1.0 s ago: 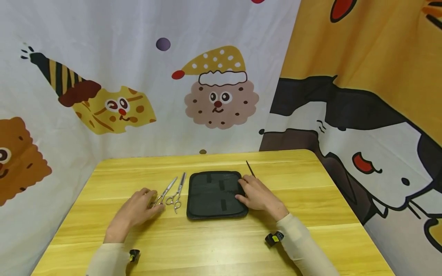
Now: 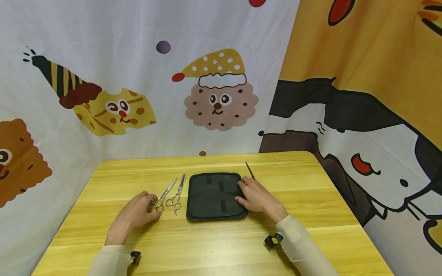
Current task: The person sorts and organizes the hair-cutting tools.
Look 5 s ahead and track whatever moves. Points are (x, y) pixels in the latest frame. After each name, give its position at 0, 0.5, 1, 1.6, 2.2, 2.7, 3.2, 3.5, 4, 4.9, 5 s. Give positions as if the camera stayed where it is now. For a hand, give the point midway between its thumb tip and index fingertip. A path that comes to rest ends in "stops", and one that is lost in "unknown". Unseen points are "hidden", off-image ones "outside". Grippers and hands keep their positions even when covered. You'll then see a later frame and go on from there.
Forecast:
silver hair-cutting scissors: (165, 193) (164, 193) (162, 194) (160, 195) (158, 195) (158, 195) (154, 192) (160, 185) (179, 177) (204, 176) (203, 176)
left hand: (160, 208) (159, 206) (158, 209) (156, 212) (153, 212) (149, 213) (147, 208) (155, 199) (174, 191) (195, 187) (195, 188)

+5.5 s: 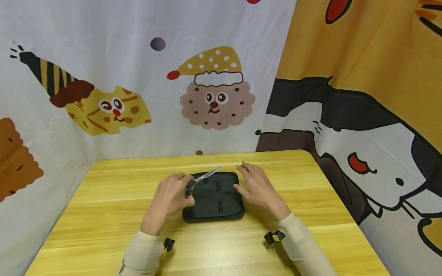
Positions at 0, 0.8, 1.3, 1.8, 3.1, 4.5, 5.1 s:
silver hair-cutting scissors: (202, 178) (210, 187) (214, 190) (215, 192) (214, 192) (219, 184) (221, 181)
left hand: (192, 188) (202, 193) (205, 197) (207, 200) (209, 201) (214, 182) (214, 181)
right hand: (237, 176) (220, 187) (220, 193) (222, 191) (224, 187) (228, 187) (228, 187)

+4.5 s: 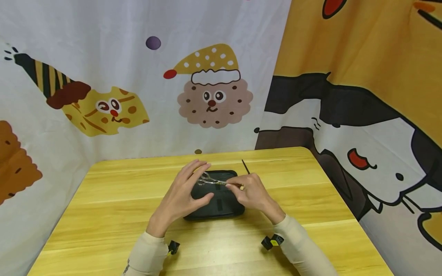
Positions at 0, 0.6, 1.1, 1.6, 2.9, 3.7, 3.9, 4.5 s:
silver hair-cutting scissors: (218, 182) (220, 180) (219, 182) (218, 185) (216, 187) (213, 184) (210, 182) (203, 178)
left hand: (212, 181) (212, 180) (216, 183) (213, 185) (209, 187) (203, 183) (200, 182) (194, 179)

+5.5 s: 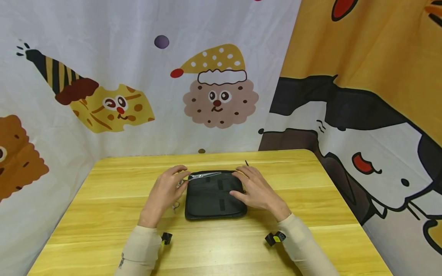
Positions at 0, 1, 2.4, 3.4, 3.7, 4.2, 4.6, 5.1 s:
silver hair-cutting scissors: (198, 176) (194, 178) (191, 184) (188, 182) (186, 181) (191, 180) (199, 177) (206, 177)
left hand: (190, 179) (186, 181) (185, 186) (181, 184) (179, 184) (185, 182) (192, 179) (198, 178)
right hand: (233, 183) (236, 194) stops

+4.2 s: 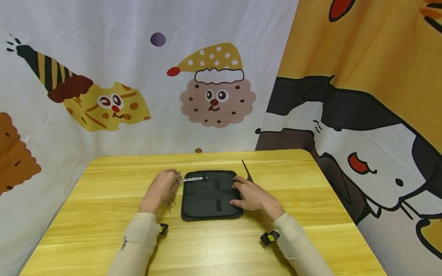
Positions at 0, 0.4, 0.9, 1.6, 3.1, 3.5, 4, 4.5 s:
silver hair-cutting scissors: (188, 179) (196, 177) (202, 177) (207, 176) stops
left hand: (182, 182) (188, 179) (195, 177) (200, 178) (202, 180) (205, 176) (198, 175) (183, 176)

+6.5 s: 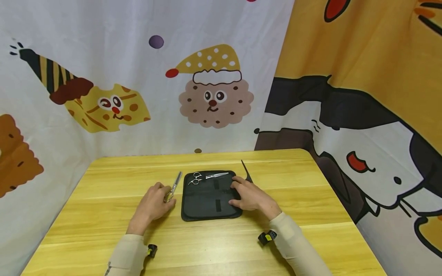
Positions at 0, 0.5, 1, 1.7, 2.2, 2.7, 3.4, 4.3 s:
silver thinning shears: (173, 189) (171, 191) (170, 194) (169, 194) (169, 194) (177, 187) (193, 181) (203, 182)
left hand: (173, 197) (169, 199) (167, 203) (167, 204) (167, 204) (176, 194) (192, 187) (203, 185)

